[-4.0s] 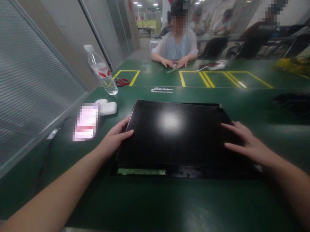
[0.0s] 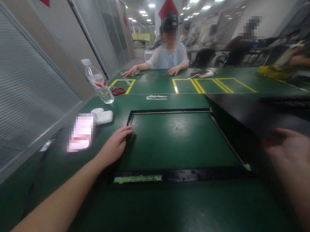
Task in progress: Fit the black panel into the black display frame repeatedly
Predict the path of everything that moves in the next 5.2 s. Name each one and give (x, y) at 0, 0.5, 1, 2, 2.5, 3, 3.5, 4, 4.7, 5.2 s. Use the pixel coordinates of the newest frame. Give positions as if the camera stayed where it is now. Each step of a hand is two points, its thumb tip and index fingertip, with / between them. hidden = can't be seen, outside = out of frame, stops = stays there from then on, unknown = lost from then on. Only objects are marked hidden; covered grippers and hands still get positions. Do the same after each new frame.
black glossy panel: (264, 122) (262, 122) (261, 122) (231, 120) (191, 134) (162, 130) (168, 131) (171, 132) (173, 134) (173, 134)
left hand: (125, 138)/(134, 133) (125, 138)/(134, 134) (125, 138)/(134, 134) (125, 130)/(126, 123) (126, 134)/(126, 122) (104, 122)/(98, 112) (119, 128)/(109, 119) (123, 132)/(113, 123) (124, 134)/(117, 127) (124, 134)/(117, 129)
right hand: (273, 133)/(283, 130) (268, 134)/(279, 130) (269, 132)/(279, 128) (266, 127)/(273, 126) (251, 135)/(245, 128) unknown

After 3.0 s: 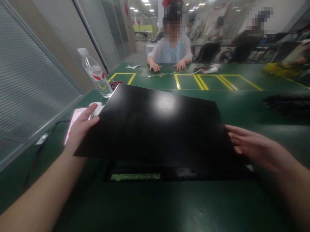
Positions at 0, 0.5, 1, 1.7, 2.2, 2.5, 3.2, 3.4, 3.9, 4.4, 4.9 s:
black glossy panel: (162, 126) (169, 127) (171, 129) (173, 131) stops
left hand: (102, 117)/(96, 106) (117, 123)/(107, 114) (121, 127)/(110, 118) (122, 129)/(115, 123) (122, 130)/(115, 124) (121, 130)/(115, 123) (125, 130)/(117, 124) (125, 130)/(117, 125) (126, 130)/(119, 121) stops

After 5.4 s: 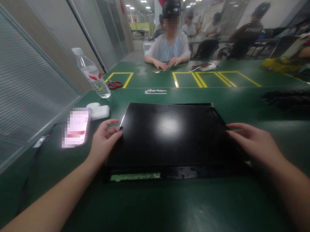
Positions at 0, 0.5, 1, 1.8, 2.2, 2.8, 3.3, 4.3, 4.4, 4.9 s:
left hand: (125, 132)/(117, 122) (125, 132)/(119, 122) (126, 132)/(119, 123) (125, 131)/(121, 121) (123, 129)/(122, 120) (126, 129)/(124, 121) (126, 131)/(122, 124) (130, 137)/(127, 128) stops

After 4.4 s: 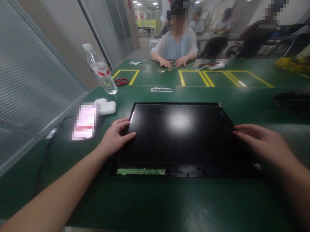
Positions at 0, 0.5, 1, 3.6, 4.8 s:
left hand: (136, 133)/(132, 125) (136, 133)/(132, 125) (136, 133)/(132, 125) (129, 128)/(130, 125) (128, 124)/(128, 115)

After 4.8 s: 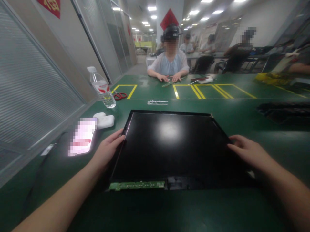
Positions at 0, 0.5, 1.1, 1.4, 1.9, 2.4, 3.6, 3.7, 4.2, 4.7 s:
left hand: (126, 137)/(126, 128) (124, 137)/(124, 128) (127, 136)/(127, 129) (130, 136)/(128, 129) (129, 136)/(126, 128) (132, 136)/(131, 129) (134, 141)/(133, 128) (133, 140)/(133, 127) (130, 141)/(131, 125) (126, 136)/(126, 121)
right hand: (228, 143)/(227, 142) (228, 143)/(227, 142) (228, 143)/(227, 141) (228, 143)/(227, 141) (228, 143)/(227, 141) (227, 143)/(226, 141) (228, 143)/(227, 141) (228, 143)/(226, 141) (230, 139)/(228, 134) (233, 137)/(231, 134)

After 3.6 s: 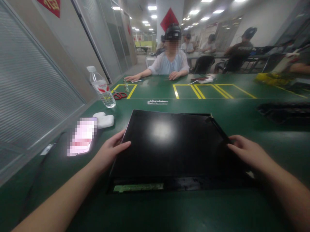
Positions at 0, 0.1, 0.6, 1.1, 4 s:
black glossy panel: (176, 141) (176, 141) (173, 138) (173, 137) (260, 129)
left hand: (133, 141)/(133, 128) (133, 140)/(132, 127) (129, 141)/(130, 125) (125, 136)/(125, 121) (136, 149)/(137, 137)
right hand: (228, 144)/(227, 142) (228, 144)/(226, 141) (230, 140)/(228, 134) (233, 137)/(231, 135) (272, 139)/(281, 136)

